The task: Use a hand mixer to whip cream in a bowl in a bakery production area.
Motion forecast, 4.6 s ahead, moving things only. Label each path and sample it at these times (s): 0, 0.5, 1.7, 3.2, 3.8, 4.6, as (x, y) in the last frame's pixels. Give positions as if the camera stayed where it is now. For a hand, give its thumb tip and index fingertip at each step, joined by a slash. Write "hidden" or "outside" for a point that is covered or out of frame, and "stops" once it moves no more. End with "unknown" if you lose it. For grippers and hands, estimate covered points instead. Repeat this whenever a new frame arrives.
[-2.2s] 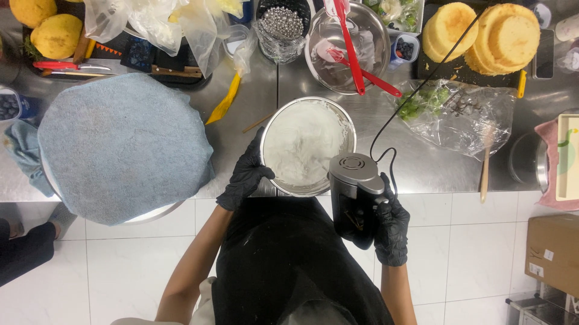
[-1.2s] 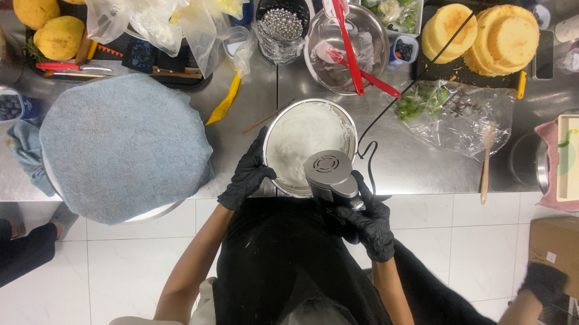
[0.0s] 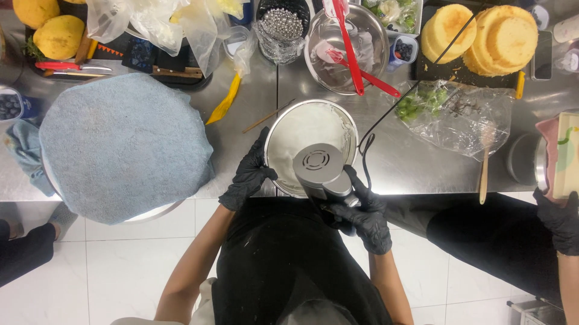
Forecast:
black and silver electric hand mixer: (324, 181) (359, 194) (364, 193) (358, 178) (357, 194) (344, 182)
right hand: (334, 209)/(347, 173) (365, 209)/(372, 187) (374, 207)/(393, 179) (368, 186)/(383, 163) (368, 202)/(380, 179) (358, 201)/(371, 174)

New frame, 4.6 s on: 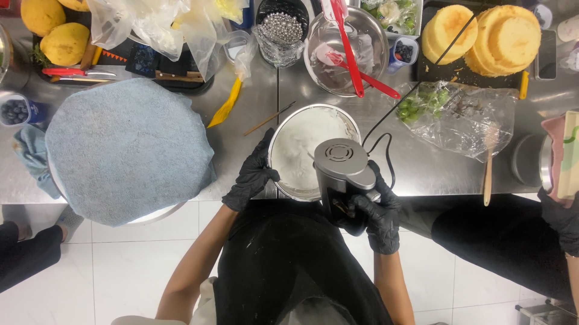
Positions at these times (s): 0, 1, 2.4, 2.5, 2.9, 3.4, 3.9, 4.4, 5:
black and silver electric hand mixer: (343, 181) (350, 170) (334, 183) (332, 187) (362, 196) (344, 170) (345, 199) (358, 176) (366, 191)
right hand: (358, 199)/(370, 173) (359, 187)/(376, 159) (350, 206)/(359, 174) (348, 212)/(356, 178) (376, 205)/(384, 178) (356, 192)/(370, 164) (357, 214)/(364, 189) (377, 179)/(387, 158) (386, 192)/(390, 178)

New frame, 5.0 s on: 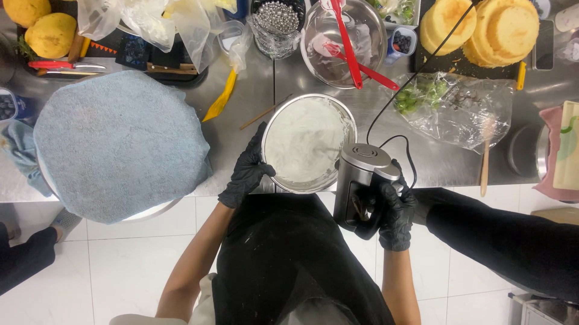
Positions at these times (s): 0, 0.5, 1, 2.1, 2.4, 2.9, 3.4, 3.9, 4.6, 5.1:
black and silver electric hand mixer: (364, 187) (350, 178) (371, 183) (353, 181) (358, 182) (364, 190) (366, 176) (357, 201) (342, 189) (364, 170)
left hand: (278, 175)/(265, 129) (279, 176)/(268, 130) (278, 176)/(268, 132) (278, 174)/(266, 128) (275, 173)/(266, 128) (279, 174)/(266, 126) (281, 167)/(275, 124) (273, 174)/(264, 131) (280, 180)/(273, 134) (282, 183)/(277, 138)
right hand: (385, 188)/(389, 174) (373, 186)/(375, 166) (393, 189)/(399, 174) (394, 182)/(382, 170) (400, 188)/(382, 176) (404, 197)/(388, 186) (391, 218)/(385, 196) (368, 200)/(378, 171) (350, 208)/(366, 174) (365, 187)/(389, 157)

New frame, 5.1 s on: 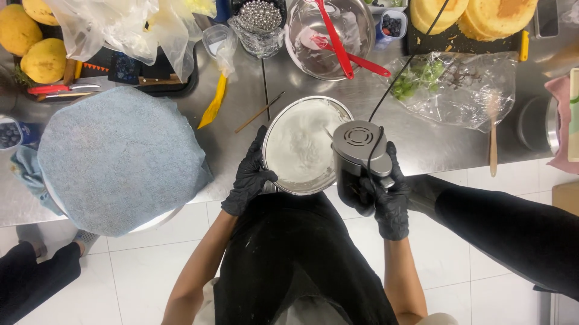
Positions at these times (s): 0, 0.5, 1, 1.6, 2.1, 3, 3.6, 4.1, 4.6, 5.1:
black and silver electric hand mixer: (361, 162) (354, 189) (328, 167) (359, 161) (343, 193) (348, 187) (313, 181) (354, 161) (328, 194) (326, 158)
left hand: (280, 182)/(271, 137) (278, 180)/(271, 139) (279, 182)/(269, 137) (277, 181)/(268, 139) (273, 182)/(259, 134) (271, 179)/(264, 141) (270, 180)/(255, 134) (273, 179)/(261, 138) (267, 180)/(254, 135) (268, 180)/(264, 147)
right hand: (363, 179)/(385, 146) (364, 204)/(368, 182) (338, 197)/(353, 160) (368, 177)/(377, 152) (358, 213)/(361, 183) (358, 210)/(363, 186) (329, 215)/(338, 176) (359, 182)/(377, 151) (343, 224)/(346, 186) (333, 184)/(352, 148)

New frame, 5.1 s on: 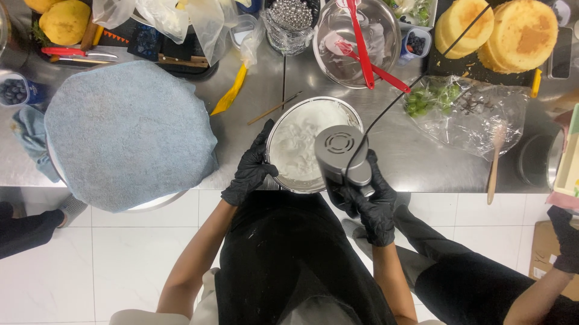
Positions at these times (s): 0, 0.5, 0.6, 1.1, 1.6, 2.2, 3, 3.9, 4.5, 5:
black and silver electric hand mixer: (343, 162) (370, 180) (368, 169) (346, 181) (363, 178) (357, 167) (342, 182) (376, 176) (338, 172) (350, 192)
right hand: (346, 188)/(370, 156) (373, 192)/(393, 166) (370, 181)/(393, 156) (355, 191)/(367, 166) (371, 188)/(390, 163) (367, 185)/(386, 158) (351, 207)/(364, 181) (380, 193)/(403, 167) (344, 200)/(365, 168) (360, 216)/(370, 194)

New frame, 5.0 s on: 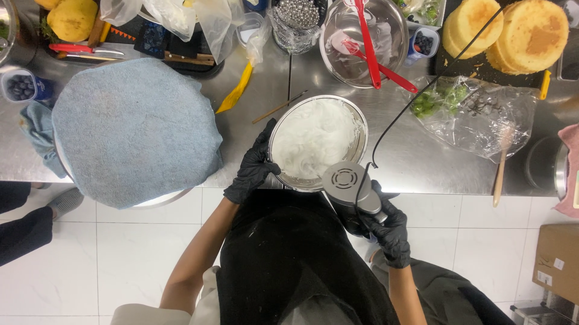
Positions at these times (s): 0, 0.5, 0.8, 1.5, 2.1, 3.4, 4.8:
black and silver electric hand mixer: (351, 192) (363, 168) (340, 169) (371, 182) (358, 189) (374, 176) (343, 189)
right hand: (361, 217)/(371, 194) (367, 186)/(389, 160) (346, 196)/(366, 163) (377, 197)/(394, 173) (367, 201)/(380, 177) (381, 193)/(399, 168) (359, 214)/(365, 188)

